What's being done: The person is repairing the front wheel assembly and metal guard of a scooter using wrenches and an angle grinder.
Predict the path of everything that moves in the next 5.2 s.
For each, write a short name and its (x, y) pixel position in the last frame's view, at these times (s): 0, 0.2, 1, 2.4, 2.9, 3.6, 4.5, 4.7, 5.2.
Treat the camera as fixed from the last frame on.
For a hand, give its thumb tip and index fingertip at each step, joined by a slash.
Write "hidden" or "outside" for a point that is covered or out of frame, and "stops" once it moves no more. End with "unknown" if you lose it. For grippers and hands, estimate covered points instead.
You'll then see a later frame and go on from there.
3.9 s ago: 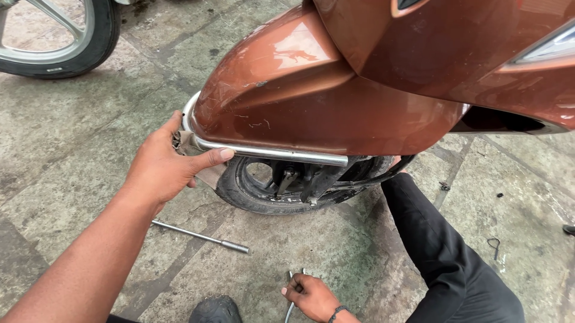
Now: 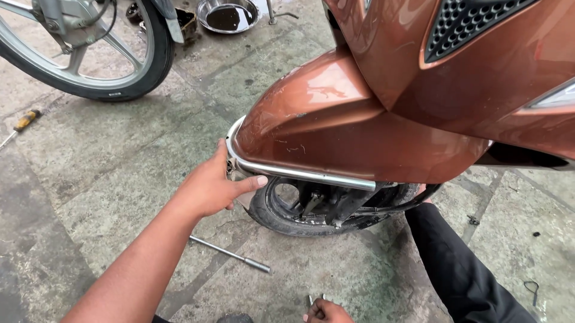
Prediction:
metal pliers: (316, 303) (316, 303) (313, 309) (300, 252) (311, 245) (320, 234) (329, 223) (322, 231) (319, 309)
beige cloth rag: (237, 179) (238, 179) (239, 186) (249, 184) (252, 187) (250, 181) (249, 182) (246, 179) (284, 290)
left hand: (266, 182)/(217, 138) (266, 187)/(219, 139) (258, 177)/(245, 139) (270, 165)/(239, 122) (272, 168)/(242, 127) (270, 164)/(247, 127) (268, 166)/(242, 123) (268, 166)/(238, 121) (316, 288)/(308, 239)

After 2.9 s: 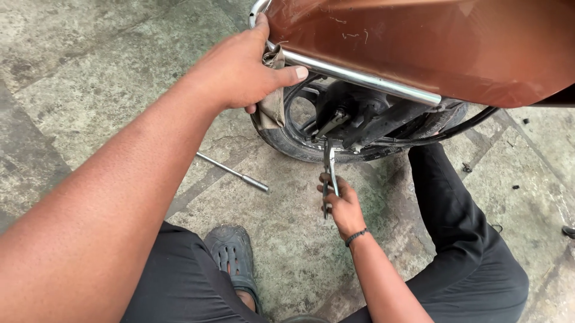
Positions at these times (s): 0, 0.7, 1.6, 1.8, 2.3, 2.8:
metal pliers: (330, 172) (336, 164) (340, 158) (332, 165) (334, 240) (334, 240)
beige cloth rag: (271, 97) (269, 90) (267, 91) (263, 88) (297, 216) (298, 214)
left hand: (304, 73)/(265, 14) (301, 68)/(271, 17) (297, 70)/(264, 10) (295, 72)/(259, 7) (336, 215)/(323, 168) (252, 252)/(112, 250)
right hand: (327, 198)/(321, 177) (334, 190)/(327, 181) (320, 187)/(340, 174) (310, 185)/(316, 190) (324, 191)/(310, 198) (308, 230)/(312, 229)

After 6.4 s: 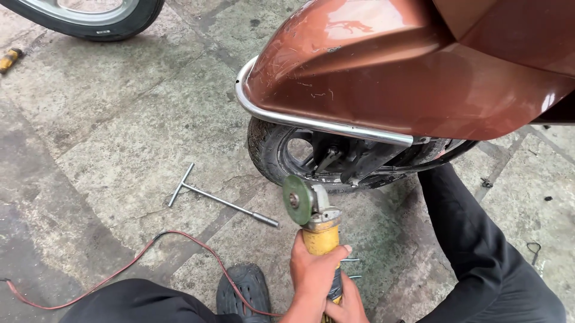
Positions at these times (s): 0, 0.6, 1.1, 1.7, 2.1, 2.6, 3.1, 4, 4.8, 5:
yellow angle grinder: (321, 239) (338, 252) (335, 255) (321, 256) (319, 258) (320, 254) (343, 258) (343, 258) (343, 247) (340, 242)
left hand: (345, 247)/(319, 230) (358, 260)/(341, 232) (356, 257)/(336, 233) (351, 253)/(327, 234) (348, 252)/(325, 237) (345, 248)/(324, 236) (354, 255)/(332, 233) (349, 248)/(329, 230) (352, 256)/(332, 234) (353, 255)/(331, 234)

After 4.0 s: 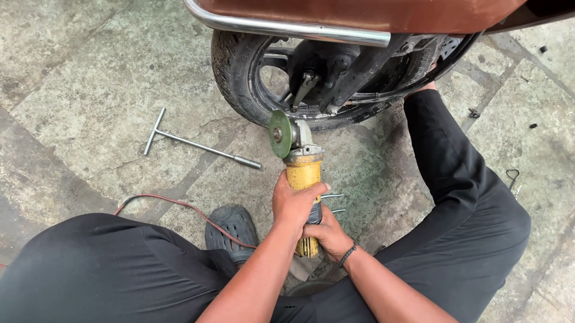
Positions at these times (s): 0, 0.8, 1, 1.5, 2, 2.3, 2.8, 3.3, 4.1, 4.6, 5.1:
yellow angle grinder: (303, 174) (316, 183) (317, 183) (315, 183) (316, 182) (315, 182) (314, 183) (321, 181) (321, 178) stops
left hand: (325, 187)/(307, 172) (329, 196)/(310, 178) (331, 195)/(310, 179) (328, 198)/(307, 182) (329, 198)/(308, 181) (328, 198)/(309, 181) (330, 196)/(311, 180) (338, 196)/(327, 174) (342, 190)/(329, 174) stops
right hand: (302, 232)/(299, 208) (302, 227)/(309, 204) (304, 228)/(308, 207) (301, 227)/(309, 206) (300, 228)/(312, 204) (302, 229)/(313, 205) (304, 228)/(309, 207) (312, 230)/(318, 209) (314, 242)/(316, 226) stops

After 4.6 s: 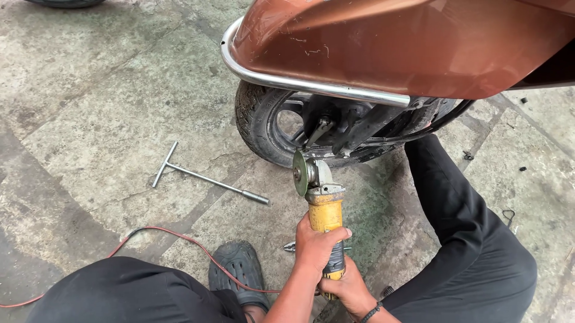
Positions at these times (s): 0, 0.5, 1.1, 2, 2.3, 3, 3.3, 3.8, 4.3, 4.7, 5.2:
yellow angle grinder: (325, 215) (325, 214) (324, 213) (326, 211) (320, 205) (323, 213) (333, 223) (340, 210) stops
left hand: (348, 232)/(336, 217) (347, 231)/(334, 217) (348, 230)/(334, 217) (348, 227)/(334, 213) (343, 221)/(331, 210) (343, 228)/(334, 220) (349, 239)/(340, 219) (348, 228)/(330, 207) (346, 226)/(329, 204) stops
right hand: (321, 283)/(320, 265) (321, 282)/(319, 265) (321, 282)/(319, 265) (322, 277)/(320, 262) (329, 295)/(345, 240) (330, 284)/(342, 238) (324, 257)/(334, 230) (327, 229)/(345, 216) (325, 227)/(351, 210) stops

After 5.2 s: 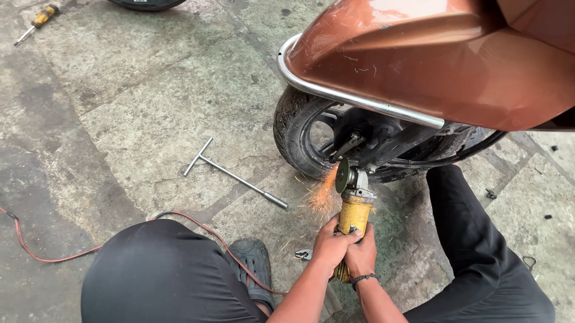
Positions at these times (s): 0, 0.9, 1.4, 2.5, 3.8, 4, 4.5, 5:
yellow angle grinder: (354, 218) (356, 215) (358, 217) (358, 217) (359, 215) (358, 215) (355, 231) (348, 233)
left hand: (360, 234)/(345, 212) (361, 234)/(348, 214) (363, 236)/(348, 214) (363, 236)/(347, 213) (365, 234)/(347, 213) (364, 234)/(346, 213) (359, 249)/(346, 230) (358, 250)/(340, 238)
right hand: (339, 234)/(360, 222) (343, 232)/(357, 223) (345, 235)/(358, 226) (342, 233)/(360, 222) (344, 233)/(360, 222) (344, 233)/(360, 222) (345, 249)/(357, 240) (344, 253)/(347, 241)

